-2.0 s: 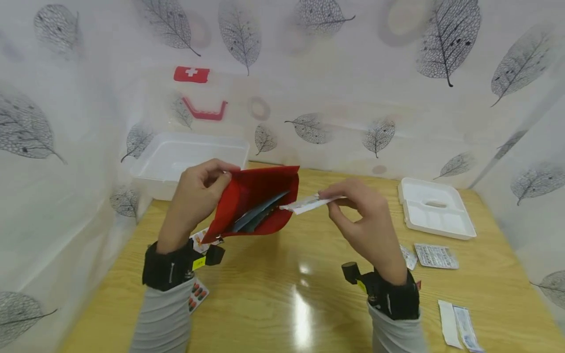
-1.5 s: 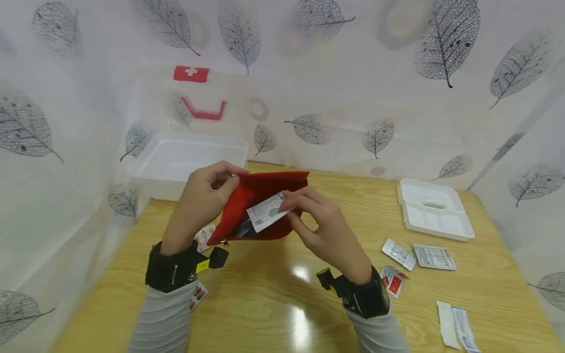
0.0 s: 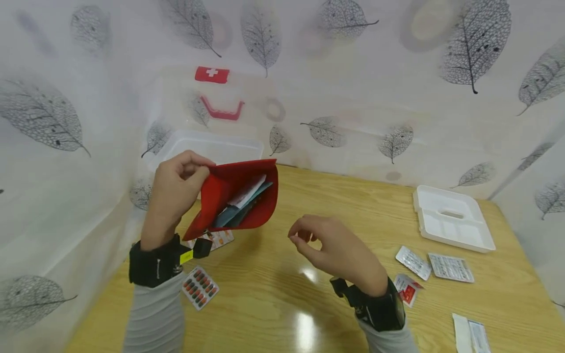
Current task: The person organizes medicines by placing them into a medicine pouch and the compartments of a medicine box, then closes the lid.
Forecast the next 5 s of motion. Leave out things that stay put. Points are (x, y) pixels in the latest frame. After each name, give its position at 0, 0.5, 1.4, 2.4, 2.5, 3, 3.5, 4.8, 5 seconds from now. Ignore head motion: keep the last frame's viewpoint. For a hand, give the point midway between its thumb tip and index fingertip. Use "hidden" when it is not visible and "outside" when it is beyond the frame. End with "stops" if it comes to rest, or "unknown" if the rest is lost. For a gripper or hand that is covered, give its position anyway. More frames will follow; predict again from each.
red zippered medicine pouch: (237, 196) (229, 191) (233, 194) (236, 196) (236, 196) (238, 196) (241, 197) (256, 208) (256, 209)
blister pack of red and dark capsules: (200, 287) (200, 287) (201, 281) (211, 299) (212, 297) (231, 271) (256, 249) (249, 224) (248, 223)
left hand: (209, 167) (198, 161) (205, 163) (210, 165) (210, 165) (213, 166) (215, 166) (236, 176) (237, 177)
right hand: (291, 241) (231, 286) (201, 299) (215, 300) (217, 298) (233, 275) (253, 256) (256, 222) (257, 220)

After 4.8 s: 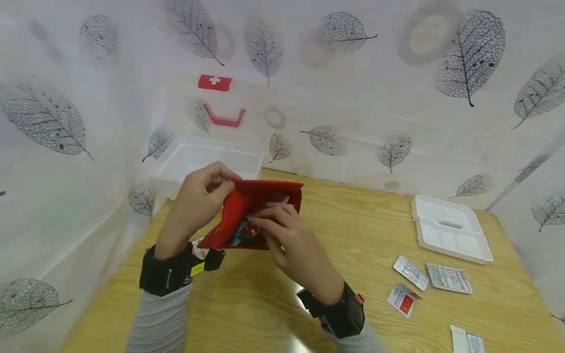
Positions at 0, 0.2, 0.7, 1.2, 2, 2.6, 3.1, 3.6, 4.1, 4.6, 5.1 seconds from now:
red zippered medicine pouch: (255, 214) (255, 214) (254, 213) (245, 206) (235, 199) (234, 199) (234, 200) (235, 200) (238, 201) stops
blister pack of red and dark capsules: (248, 229) (247, 228) (226, 212) stops
blister pack of orange pills: (200, 250) (200, 250) (200, 250) (200, 250) (200, 250) (201, 245) (202, 254) (208, 256) (236, 249) (255, 255) (271, 248)
left hand: (236, 182) (238, 183) (234, 181) (220, 174) (208, 167) (207, 168) (209, 168) (209, 169) (212, 170) stops
right hand: (255, 228) (256, 226) (269, 224) (262, 254) (226, 248) (214, 244) (215, 247) (217, 259) (241, 258) (259, 261) (279, 249)

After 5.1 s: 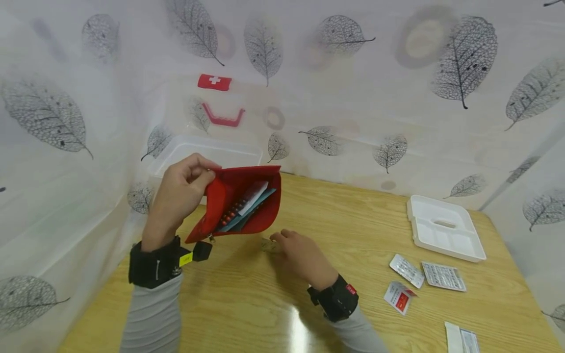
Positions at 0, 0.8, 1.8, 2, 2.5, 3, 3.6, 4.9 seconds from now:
red zippered medicine pouch: (240, 202) (250, 205) (272, 220) (273, 222) (272, 223) (283, 217) (284, 219) (308, 226)
blister pack of orange pills: (271, 245) (296, 238) (280, 224) (276, 229) (271, 228) (287, 216) (287, 216) hidden
left hand: (215, 170) (227, 175) (257, 188) (260, 189) (261, 190) (265, 187) (275, 194) (288, 218)
right hand: (277, 248) (306, 240) (285, 237) (279, 238) (279, 237) (254, 253) (261, 251) (285, 236)

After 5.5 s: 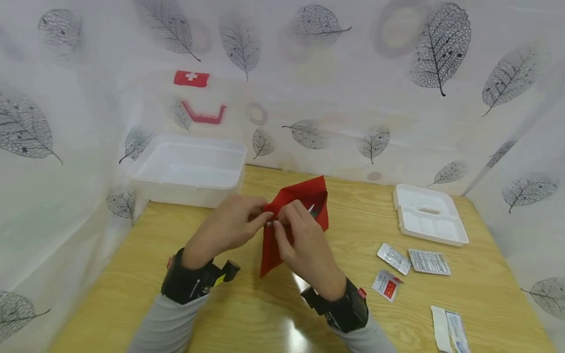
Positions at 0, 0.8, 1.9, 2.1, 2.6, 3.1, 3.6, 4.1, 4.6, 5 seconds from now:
red zippered medicine pouch: (294, 218) (281, 223) (271, 204) (271, 205) (261, 219) (196, 166) (192, 146) (187, 157) (202, 171) (203, 172)
left hand: (271, 220) (259, 221) (216, 195) (228, 197) (256, 209) (199, 147) (190, 125) (189, 137) (207, 160) (216, 166)
right hand: (277, 226) (299, 213) (338, 196) (331, 198) (307, 212) (313, 197) (327, 192) (323, 193) (313, 197) (313, 197)

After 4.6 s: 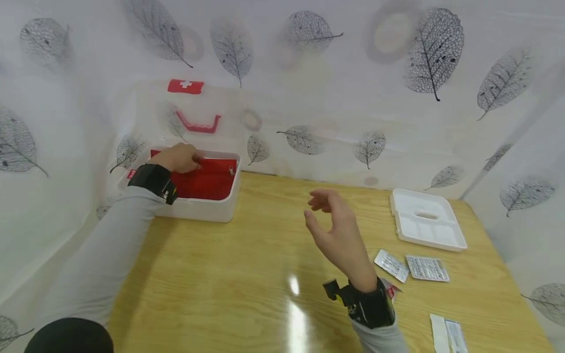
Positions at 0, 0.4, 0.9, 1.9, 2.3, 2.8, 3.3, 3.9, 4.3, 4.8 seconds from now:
white compartment tray: (427, 220) (427, 220) (427, 220) (427, 220) (427, 220) (429, 214) (392, 209) (332, 224) (302, 245) (295, 252)
left hand: (201, 166) (210, 172) (212, 164) (343, 218) (391, 222) (399, 225) (364, 222) (300, 237) (270, 258) (264, 242)
right hand: (307, 205) (307, 205) (305, 207) (408, 258) (416, 264) (421, 262) (430, 261) (418, 260) (401, 262) (382, 254)

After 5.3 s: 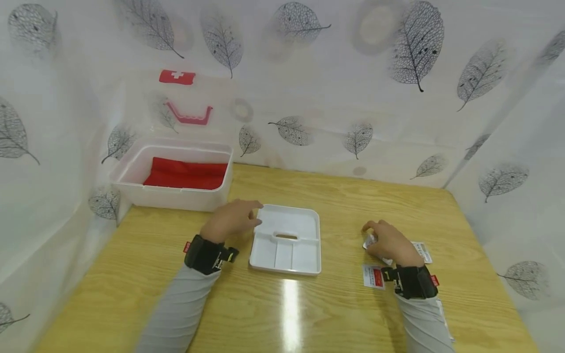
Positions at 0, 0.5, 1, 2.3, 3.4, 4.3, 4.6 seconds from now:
small silver blister pack: (373, 244) (356, 232) (314, 244) (307, 253) stops
large silver blister pack: (419, 252) (419, 252) (419, 252) (419, 252) (410, 250) (405, 248) (405, 248)
right hand: (366, 241) (349, 224) (311, 233) (311, 236) (416, 241) (406, 250) (406, 245)

